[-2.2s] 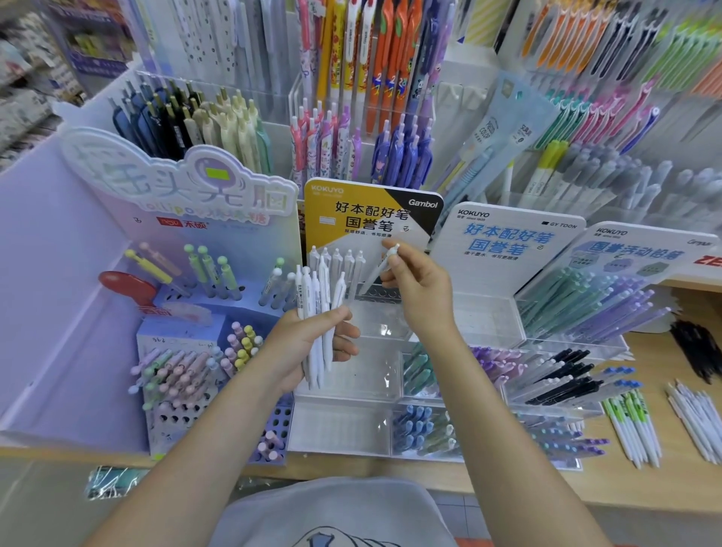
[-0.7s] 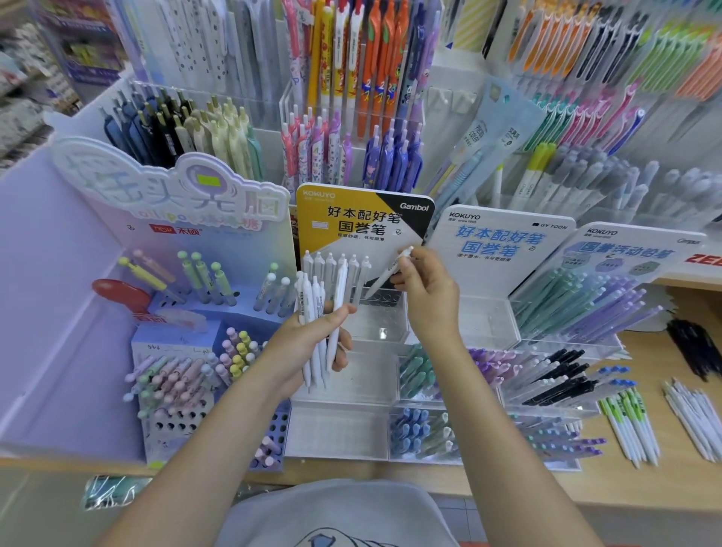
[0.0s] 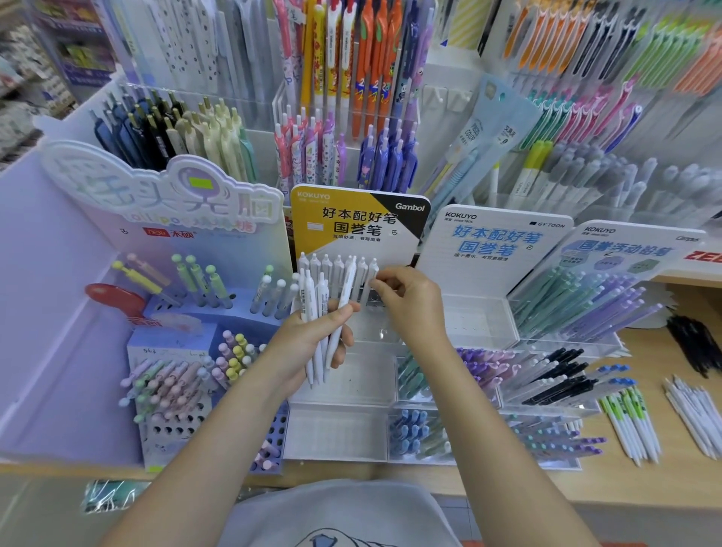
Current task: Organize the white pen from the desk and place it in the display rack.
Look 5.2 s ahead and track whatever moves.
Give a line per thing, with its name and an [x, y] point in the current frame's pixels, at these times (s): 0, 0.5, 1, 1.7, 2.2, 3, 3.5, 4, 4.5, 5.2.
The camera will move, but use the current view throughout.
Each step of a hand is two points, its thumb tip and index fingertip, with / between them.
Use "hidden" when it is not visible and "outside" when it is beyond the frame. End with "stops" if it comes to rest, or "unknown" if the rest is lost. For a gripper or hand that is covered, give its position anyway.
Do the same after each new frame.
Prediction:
bunch of white pens: [323, 319] [340, 328] [336, 330] [335, 324] [344, 327] [346, 314] [362, 312] [383, 315] [360, 308] [357, 307]
white pen: hidden [376, 313] [414, 269] [380, 283] [381, 283] [381, 283] hidden hidden hidden hidden
white pen: hidden hidden hidden hidden [417, 286] [390, 283] hidden hidden hidden hidden
white pen: hidden hidden hidden hidden hidden hidden hidden [411, 313] [440, 274] [401, 286]
left hand: [348, 307]/[360, 308] [374, 315]/[376, 317] [363, 321]/[371, 320] [362, 313]/[374, 308] [376, 318]/[374, 321] [368, 307]/[371, 312] [379, 311]/[389, 307] [402, 315]/[409, 313] [373, 312]/[382, 305] [363, 311]/[365, 315]
right hand: [376, 282]/[376, 281] [396, 287]/[384, 288] [435, 262]/[431, 250] [393, 273]/[393, 278] [444, 266]/[433, 268] [393, 274]/[394, 267] [402, 277]/[397, 279] [420, 287]/[424, 293] [462, 263]/[452, 256] [407, 277]/[408, 269]

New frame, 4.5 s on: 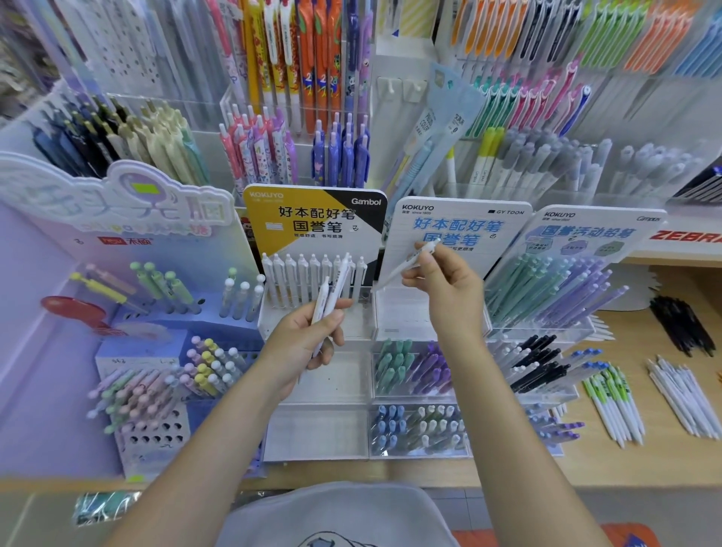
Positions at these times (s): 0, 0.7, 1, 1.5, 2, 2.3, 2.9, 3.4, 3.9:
bunch of white pens: [326, 307] [323, 306] [311, 316] [241, 343] [213, 351] [220, 339] [235, 329] hidden hidden
white pen: [404, 267] [368, 282] hidden hidden hidden hidden hidden hidden hidden
white pen: hidden hidden [328, 298] [294, 296] [277, 284] [271, 287] [271, 288] hidden hidden
left hand: [339, 309]/[349, 302] [329, 309]/[332, 313] [327, 316]/[330, 313] [256, 323]/[271, 329] [224, 328]/[235, 334] [230, 321]/[244, 319] [237, 313]/[249, 313] [248, 300]/[244, 268] [259, 313]/[255, 258]
right hand: [425, 255]/[416, 249] [374, 272]/[375, 265] [341, 291]/[339, 283] [306, 277]/[308, 282] [286, 275]/[280, 280] [272, 281]/[275, 280] [276, 286]/[279, 291] [317, 262]/[313, 255] [299, 260]/[298, 250]

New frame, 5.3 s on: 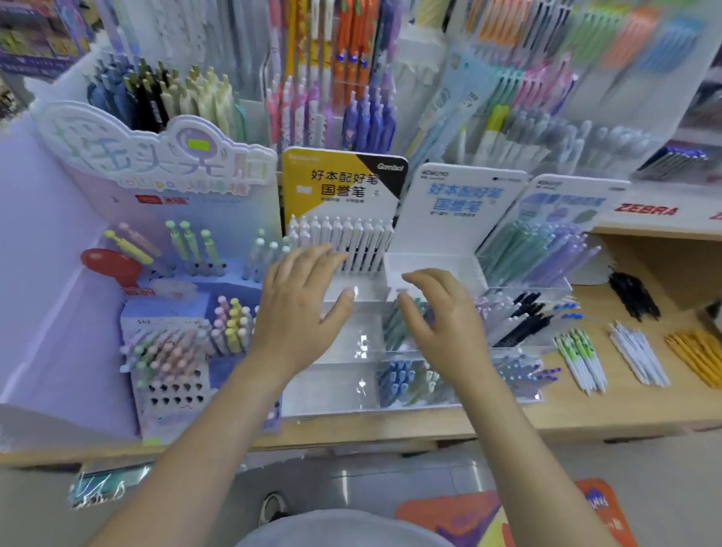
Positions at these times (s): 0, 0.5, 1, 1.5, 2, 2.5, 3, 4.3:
bunch of white pens: [639, 354] [639, 354] [639, 354] [639, 354] [636, 356] [635, 357] [645, 352] [686, 363]
left hand: [346, 288]/[340, 257] [644, 449]/[616, 422] [652, 368]/[615, 358] [663, 357]/[633, 341] [643, 353]/[628, 354] [651, 352]/[627, 348] [647, 343]/[637, 345] outside/[701, 360]
right hand: [404, 293]/[407, 276] [692, 455]/[679, 435] [693, 387]/[685, 379] [674, 354]/[668, 351] [650, 352]/[643, 353] [648, 352]/[639, 351] [665, 345]/[655, 344] [713, 351]/[707, 352]

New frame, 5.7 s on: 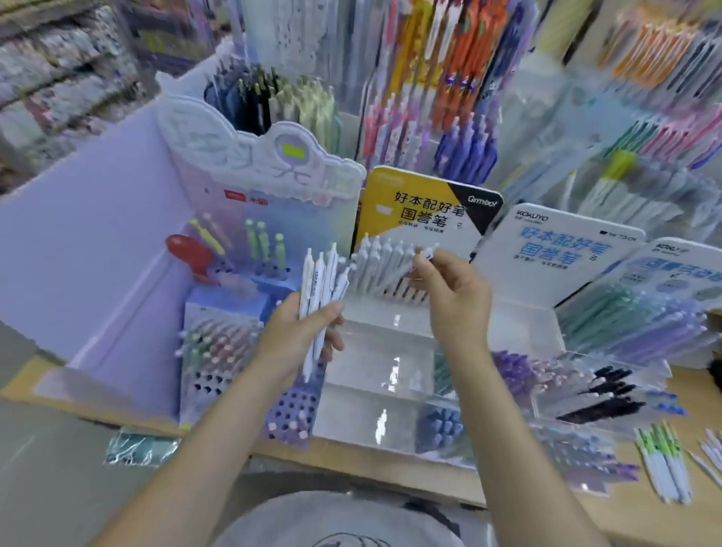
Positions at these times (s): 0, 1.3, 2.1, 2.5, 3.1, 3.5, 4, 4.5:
bunch of white pens: [320, 307] [317, 294] [347, 285] [331, 295] [338, 295] [357, 299] [348, 296] [353, 290]
white pen: [406, 268] [378, 270] hidden hidden hidden hidden hidden hidden
white pen: hidden hidden hidden hidden hidden [389, 290] [421, 272] [400, 280]
left hand: [336, 304]/[335, 301] [332, 287]/[338, 281] [364, 291]/[366, 284] [351, 287]/[356, 291] [354, 286]/[361, 288] [380, 297]/[383, 298] [363, 300]/[377, 299] [369, 285]/[385, 279]
right hand: [418, 259]/[413, 258] [382, 267]/[391, 265] [421, 263]/[417, 262] [419, 257]/[417, 251] [397, 268]/[397, 265] [404, 278]/[399, 280] [429, 262]/[427, 260] [406, 272]/[404, 280]

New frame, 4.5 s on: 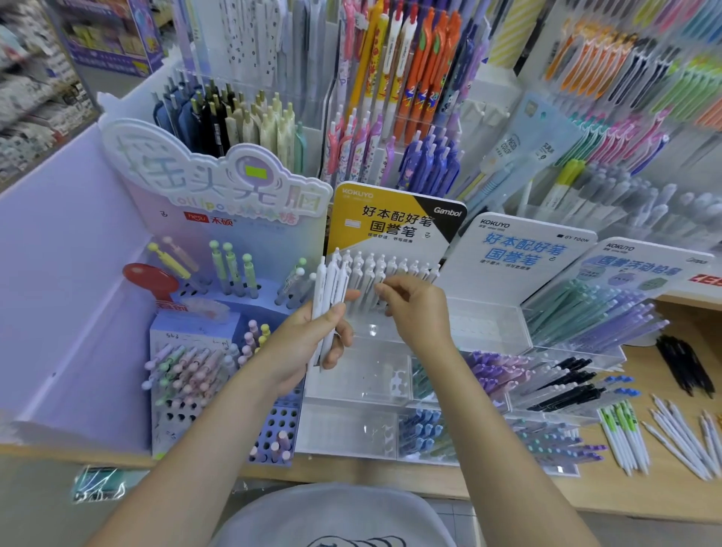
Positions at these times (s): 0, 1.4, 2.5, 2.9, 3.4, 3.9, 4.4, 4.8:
bunch of white pens: [328, 307] [344, 292] [365, 297] [358, 304] hidden hidden hidden hidden
white pen: hidden hidden [437, 282] [406, 285] hidden hidden hidden hidden
white pen: hidden hidden hidden hidden [406, 291] [434, 284] [419, 281] [407, 292]
left hand: [344, 301]/[360, 293] [351, 303]/[359, 311] [363, 296]/[372, 303] [364, 300]/[370, 294] [397, 302]/[402, 298] [390, 311]/[380, 255] [387, 308]/[382, 253] [381, 304]/[377, 254]
right hand: [379, 283]/[378, 291] [406, 270]/[408, 264] [453, 274]/[448, 274] [409, 280]/[409, 288] [414, 280]/[409, 282] [443, 272]/[444, 260] [427, 270]/[425, 260] [410, 288]/[415, 281]

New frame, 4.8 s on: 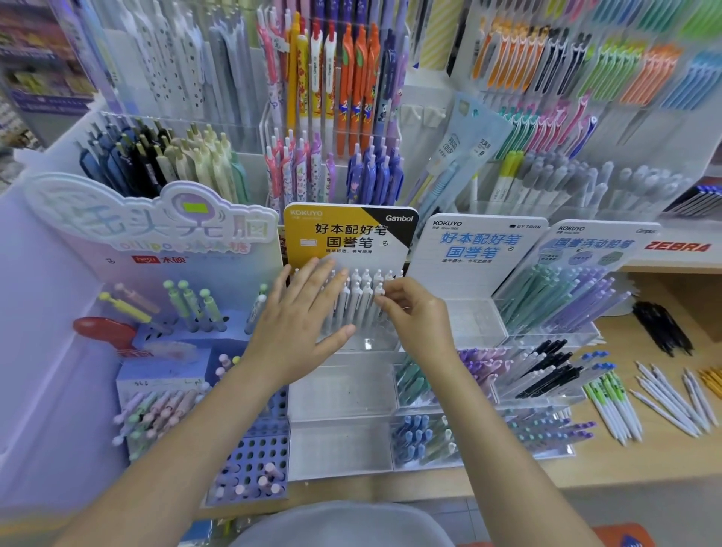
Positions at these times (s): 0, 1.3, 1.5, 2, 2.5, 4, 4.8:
bunch of white pens: [673, 398] [673, 398] [673, 398] [659, 385] [668, 382] outside [571, 366]
left hand: [349, 319]/[339, 269] [673, 420]/[646, 404] [662, 413]/[637, 381] [633, 406]/[607, 378] [632, 406]/[607, 379] outside [616, 404]/[602, 413]
right hand: [377, 298]/[382, 289] [704, 437]/[706, 425] [687, 416]/[715, 401] [652, 404]/[687, 384] [658, 394]/[673, 394] outside/[716, 399] [629, 367]/[606, 384]

